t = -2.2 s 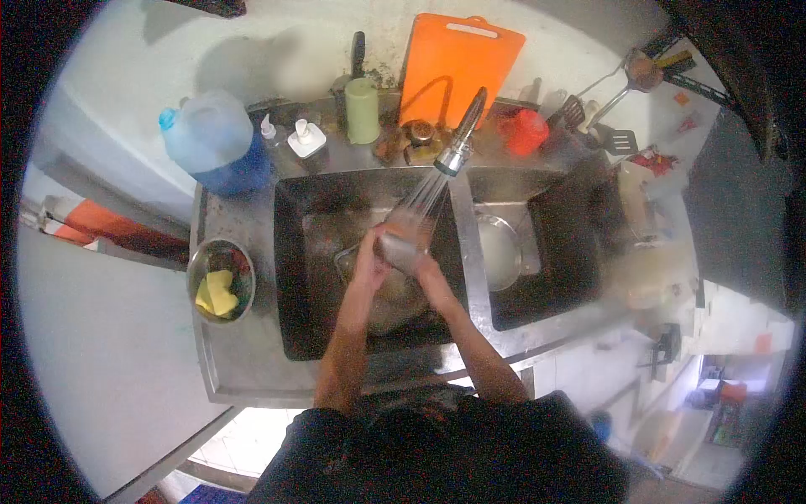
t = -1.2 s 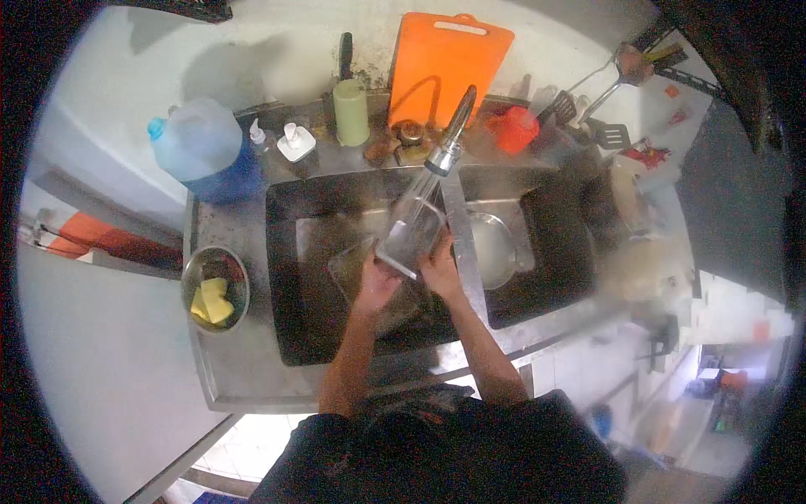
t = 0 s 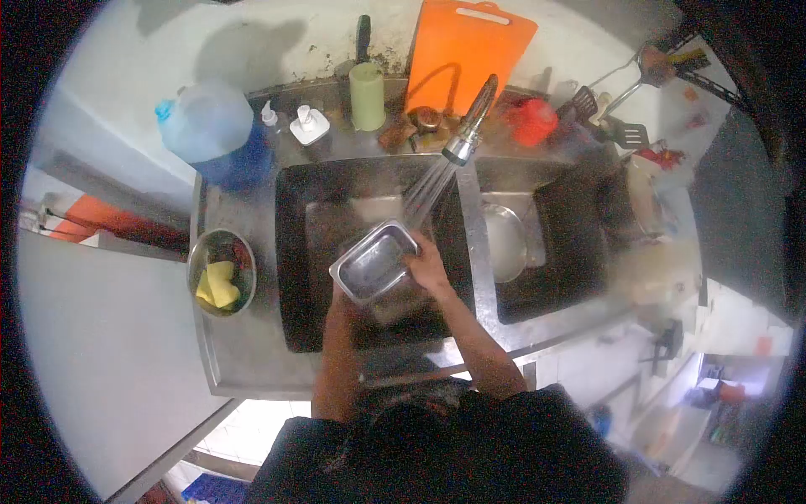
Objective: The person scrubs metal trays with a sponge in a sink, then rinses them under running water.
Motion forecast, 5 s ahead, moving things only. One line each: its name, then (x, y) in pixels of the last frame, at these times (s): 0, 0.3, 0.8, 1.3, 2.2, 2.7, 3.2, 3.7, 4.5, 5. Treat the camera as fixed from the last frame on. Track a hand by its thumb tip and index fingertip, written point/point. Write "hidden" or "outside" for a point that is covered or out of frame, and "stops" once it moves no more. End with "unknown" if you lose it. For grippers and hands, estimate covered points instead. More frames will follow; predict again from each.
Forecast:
small deep steel pan: (375, 263) (400, 256) (401, 253) (410, 267) (393, 256) (383, 255) (415, 223) (405, 318) hidden hidden
large shallow steel tray: (393, 296) (393, 296) (393, 296) (393, 296) (393, 296) (393, 296) (393, 296) (393, 296) (464, 336) (461, 340)
left hand: (344, 253)/(366, 253) (362, 247)/(380, 248) (362, 251)/(379, 250) (366, 268)/(383, 264) (338, 259)/(356, 253) (353, 245)/(379, 247) (379, 220)/(388, 218) (341, 287)/(372, 276) (393, 311)/(396, 309) (387, 315)/(388, 312)
right hand: (406, 256)/(404, 233) (398, 260)/(399, 246) (403, 275)/(407, 267) (395, 254)/(395, 249) (422, 253)/(424, 237) (408, 261)/(403, 238) (421, 241)/(442, 228) (423, 349)/(433, 311) unknown

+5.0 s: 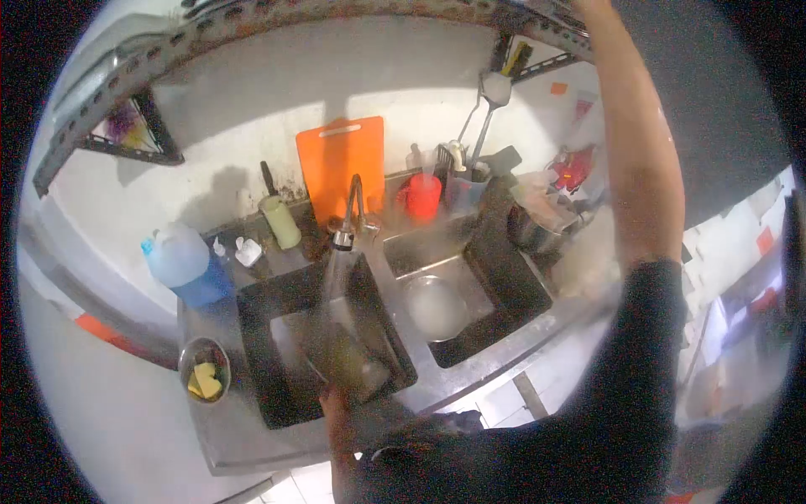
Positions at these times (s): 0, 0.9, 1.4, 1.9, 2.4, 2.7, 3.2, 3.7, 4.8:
large shallow steel tray: (346, 362) (340, 362) (290, 339) (295, 344) (310, 332) (266, 353) (252, 366) (255, 368) (289, 349)
blue-green scouring pad: hidden hidden hidden hidden hidden hidden hidden (203, 370) (314, 343)
left hand: (334, 382)/(338, 382) (358, 388)/(357, 389) (310, 371)/(303, 362) (297, 372)/(291, 375) (319, 369)/(310, 364) (303, 376)/(289, 375) (285, 384)/(271, 393) (283, 389)/(271, 390) (301, 377)/(286, 365)
right hand: outside (541, 319)/(549, 305) (425, 324)/(441, 299) (354, 364)/(363, 347) (357, 350)/(366, 341) (287, 359)/(284, 335) (216, 367)/(204, 359) (199, 364)/(198, 352) (313, 354)/(307, 345)

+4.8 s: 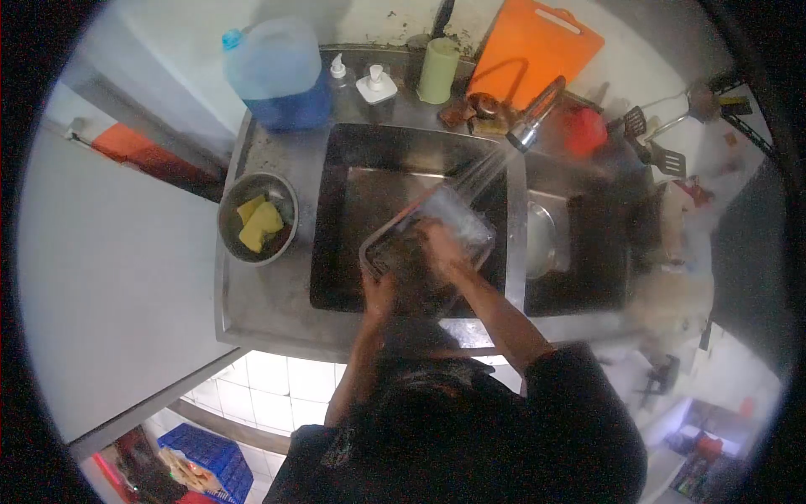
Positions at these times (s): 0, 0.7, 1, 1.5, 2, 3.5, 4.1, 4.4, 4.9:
blue-green scouring pad: (422, 232) (402, 254) (400, 257) (453, 227) (436, 237) (409, 245) (417, 256) (414, 265) (436, 256)
left hand: (392, 269)/(376, 244) (395, 271)/(374, 246) (398, 277)/(376, 250) (383, 286)/(364, 266) (388, 283)/(369, 262) (381, 287)/(363, 270) (389, 279)/(368, 252) (398, 281)/(380, 253) (400, 280)/(391, 260)
right hand: (417, 245)/(411, 230) (416, 239)/(418, 226) (402, 259)/(404, 243) (451, 230)/(453, 221) (437, 245)/(448, 226) (416, 252)/(410, 239) (423, 261)/(427, 248) (421, 267)/(427, 245) (441, 267)/(444, 244)

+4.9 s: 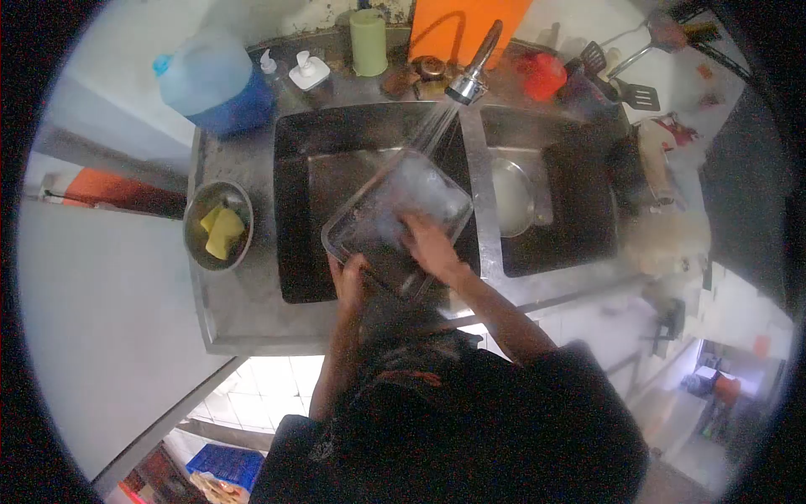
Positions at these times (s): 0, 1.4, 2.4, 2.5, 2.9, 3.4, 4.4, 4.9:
large shallow steel tray: (397, 224) (315, 244) (353, 244) (348, 251) (364, 219) (387, 233) (385, 225) (373, 220)
blue-green scouring pad: (397, 228) (332, 241) (351, 216) (353, 214) (361, 204) (357, 243) (353, 232) (363, 251)
left hand: (360, 260)/(350, 240) (294, 314)/(295, 297) (323, 277)/(327, 268) (326, 275)/(330, 268) (311, 275)/(318, 271) (332, 278)/(333, 268) (348, 270)/(329, 258) (342, 266)/(324, 255)
right hand: (403, 239)/(402, 215) (469, 95)/(474, 79) (418, 264)/(450, 240) (387, 259)/(407, 227) (347, 254)/(337, 231) (378, 246)/(360, 233) (362, 230)/(346, 221) (373, 232)/(358, 226)

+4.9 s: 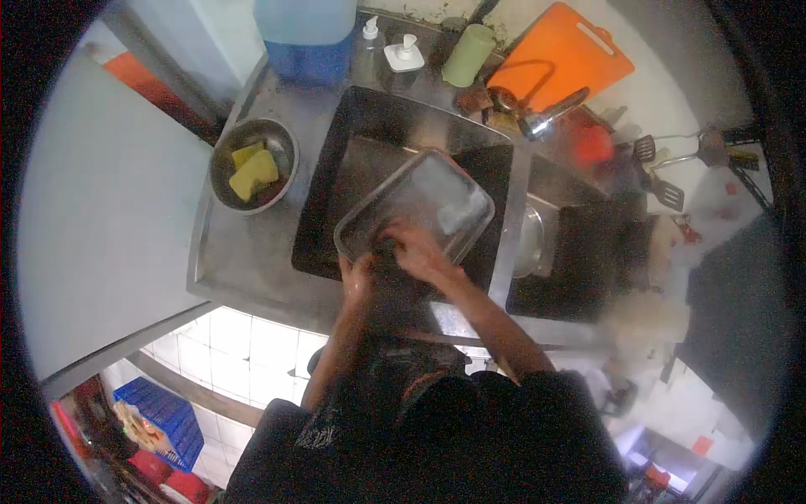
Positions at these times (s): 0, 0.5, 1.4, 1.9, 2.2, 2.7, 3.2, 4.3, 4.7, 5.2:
large shallow steel tray: (414, 220) (415, 214) (429, 220) (486, 249) (493, 261) (506, 264) stops
blue-green scouring pad: (387, 246) (453, 185) (403, 212) (460, 237) (488, 245) (493, 248) (492, 248) (493, 255) (476, 264) (529, 248)
left hand: (371, 253)/(351, 236) (371, 245)/(357, 228) (383, 244)/(366, 226) (429, 231)/(432, 237) (452, 239)/(455, 239) (462, 244)/(461, 226) (462, 250)/(461, 231) (457, 257)/(459, 236) stops
right hand: (409, 231)/(397, 220) (447, 194)/(451, 177) (406, 221)/(403, 211) (461, 262)/(461, 233) (485, 255)/(494, 233) (487, 247)/(491, 239) (494, 244)/(497, 236) (496, 251)/(496, 246) (486, 262)/(488, 254) (513, 250)/(518, 245)

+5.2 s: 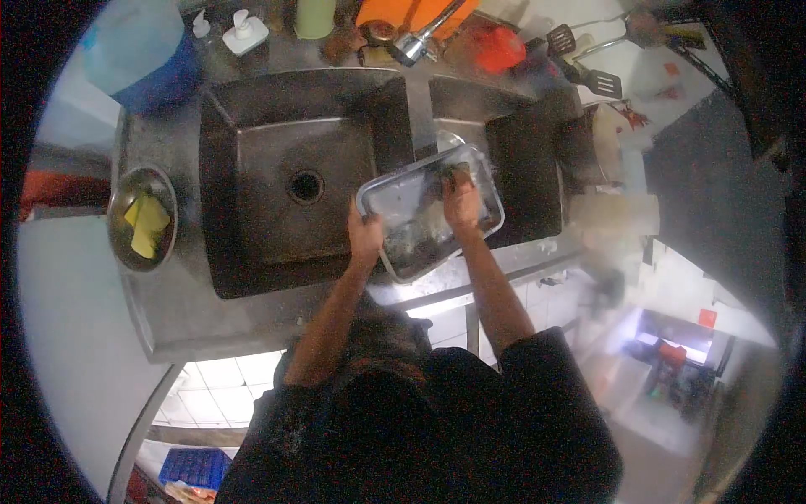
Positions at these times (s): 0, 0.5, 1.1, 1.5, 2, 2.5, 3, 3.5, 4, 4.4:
large shallow steel tray: (429, 212) (412, 206) (414, 200) (395, 202) (358, 192) (356, 183) (316, 199) (324, 190) (293, 209) (292, 208)
blue-green scouring pad: (456, 178) (459, 164) (401, 196) (390, 170) (421, 135) (317, 202) (339, 229) (320, 121) (133, 202) (133, 205)
yellow sponge: (149, 226) (149, 226) (149, 226) (149, 226) (149, 226) (149, 226) (149, 226) (149, 226) (149, 226) (125, 225)
left hand: (372, 214)/(367, 190) (359, 203)/(349, 186) (352, 193)/(347, 185) (326, 206)/(324, 199) (317, 231)/(324, 226) (288, 197)/(292, 187) (245, 206)/(259, 203) (270, 212)/(288, 221) (289, 238)/(295, 236) (258, 249)/(268, 252)
right hand: (437, 187)/(441, 179) (450, 189)/(453, 182) (384, 223)/(398, 192) (391, 178)/(398, 159) (433, 147)/(442, 130) (336, 208)/(325, 186) (336, 250)/(329, 217) (304, 128)/(323, 106) (137, 206)/(126, 190) (131, 228)/(121, 213)

